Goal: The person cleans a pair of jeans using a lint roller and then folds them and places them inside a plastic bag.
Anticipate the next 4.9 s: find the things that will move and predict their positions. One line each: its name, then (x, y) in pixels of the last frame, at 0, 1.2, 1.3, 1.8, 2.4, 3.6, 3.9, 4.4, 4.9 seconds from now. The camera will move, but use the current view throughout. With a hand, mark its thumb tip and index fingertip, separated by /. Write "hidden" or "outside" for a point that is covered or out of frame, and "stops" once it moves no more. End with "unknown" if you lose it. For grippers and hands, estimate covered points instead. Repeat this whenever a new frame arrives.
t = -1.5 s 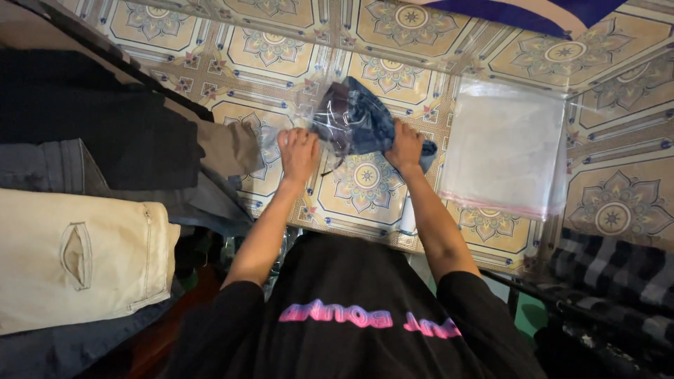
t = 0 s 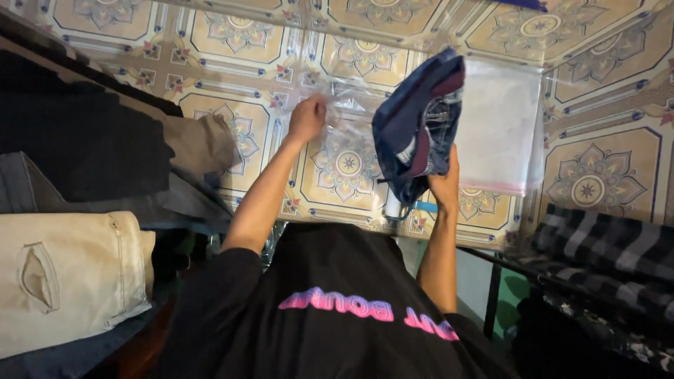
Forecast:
folded blue jeans with maroon waistband: (419, 128) (403, 151) (402, 142) (414, 138) (412, 139) (365, 159) (373, 148) (363, 146) (357, 131)
clear plastic bag: (337, 105) (320, 92) (324, 98) (319, 89) (339, 145) (309, 118) (308, 114) (308, 97) (321, 89)
left hand: (321, 107)/(324, 107) (307, 103)/(301, 76) (326, 110)/(334, 88) (334, 101)/(311, 76) (372, 143)/(362, 141) (304, 109)/(308, 109) (307, 107)/(312, 105) (339, 127)/(345, 122) (318, 133)/(309, 127)
right hand: (416, 160)/(434, 137) (414, 171)/(425, 156) (410, 163)/(422, 153) (418, 161)/(430, 151) (417, 167)/(433, 154) (386, 176)/(391, 154) (387, 167)/(397, 145) (375, 163)/(387, 145) (366, 154)/(381, 137)

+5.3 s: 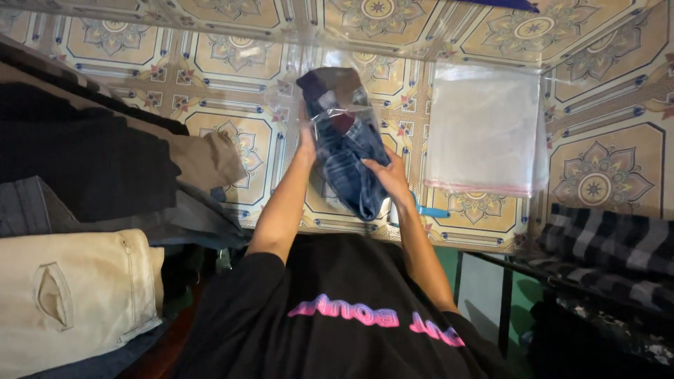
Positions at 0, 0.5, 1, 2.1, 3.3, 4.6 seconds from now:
folded blue jeans with maroon waistband: (344, 140) (359, 119) (370, 120) (383, 111) (383, 101) (383, 87)
clear plastic bag: (335, 95) (359, 100) (370, 113) (381, 110) (383, 108) (381, 98)
left hand: (329, 108)/(332, 110) (316, 135)/(339, 136) (326, 141)/(333, 140) (329, 162)/(336, 143) (361, 163)/(372, 142) (370, 119)/(376, 89)
right hand: (356, 162)/(366, 146) (365, 137)/(385, 122) (391, 146)/(391, 146) (395, 124)/(403, 130) (405, 140)/(422, 132) (369, 133)/(378, 110)

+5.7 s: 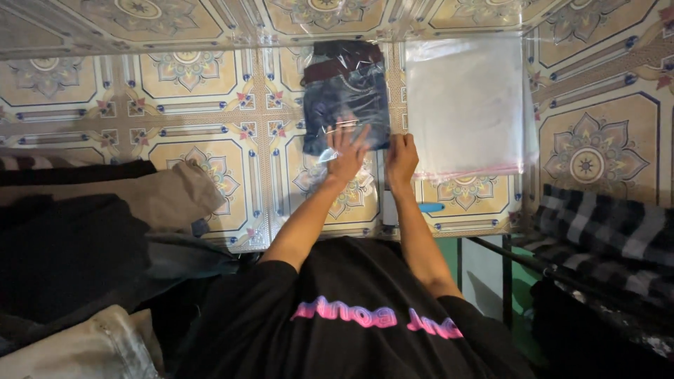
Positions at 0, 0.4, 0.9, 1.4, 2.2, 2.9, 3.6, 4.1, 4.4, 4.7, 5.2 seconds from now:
folded blue jeans with maroon waistband: (344, 99) (335, 95) (335, 101) (334, 110) (333, 110) (340, 110) (341, 107) (339, 112) stops
clear plastic bag: (344, 114) (335, 110) (336, 114) (335, 122) (333, 121) (339, 120) stops
left hand: (367, 146)/(370, 125) (352, 141)/(351, 119) (353, 150)/(346, 125) (338, 149)/(341, 125) (321, 159)/(319, 155) (323, 170)/(321, 170) (316, 161)/(321, 152) (317, 169)/(318, 169) (316, 171)/(320, 168) (316, 179)/(319, 170) (345, 185)/(341, 161)
right hand: (391, 140)/(392, 144) (393, 155)/(391, 146) (349, 141)/(360, 114) (342, 149)/(344, 122) (341, 170)/(339, 162) (341, 171)/(325, 149) (366, 175)/(373, 176) (375, 147)/(397, 141) (372, 157)/(393, 138) (369, 176)/(354, 161) (372, 161)/(364, 157)

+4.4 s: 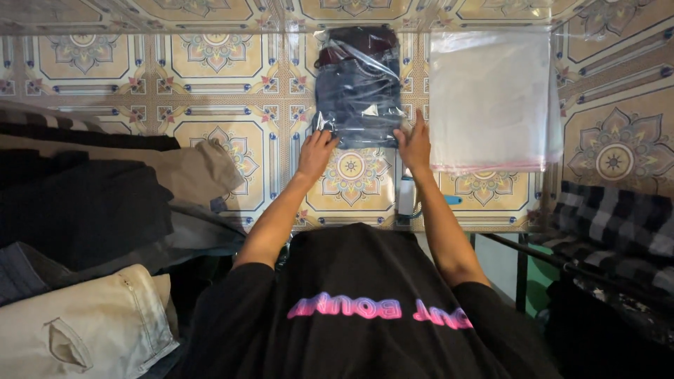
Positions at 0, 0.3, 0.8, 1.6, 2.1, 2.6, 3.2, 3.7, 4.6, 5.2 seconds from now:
folded blue jeans with maroon waistband: (358, 88) (356, 87) (358, 89) (365, 86) (364, 112) (361, 109) (364, 107) (357, 111) (362, 108) (351, 117)
clear plastic bag: (358, 101) (356, 99) (358, 100) (365, 94) (364, 116) (361, 114) (364, 111) (357, 116) (363, 111) (355, 118)
left hand: (334, 143)/(338, 141) (333, 152)/(336, 143) (361, 162)/(359, 137) (337, 90)/(324, 94) (333, 154)/(336, 155) (324, 142)/(289, 140) (326, 158)/(323, 150) (316, 166)/(296, 164) (322, 127)/(326, 135) (325, 138)/(317, 136)
right hand: (389, 131)/(411, 113) (385, 150)/(372, 132) (390, 135)/(382, 131) (400, 106)/(401, 103) (365, 137)/(382, 151) (374, 141)/(386, 139) (374, 145)/(378, 148) (372, 146)/(376, 139) (390, 139)/(403, 153) (379, 133)/(404, 113)

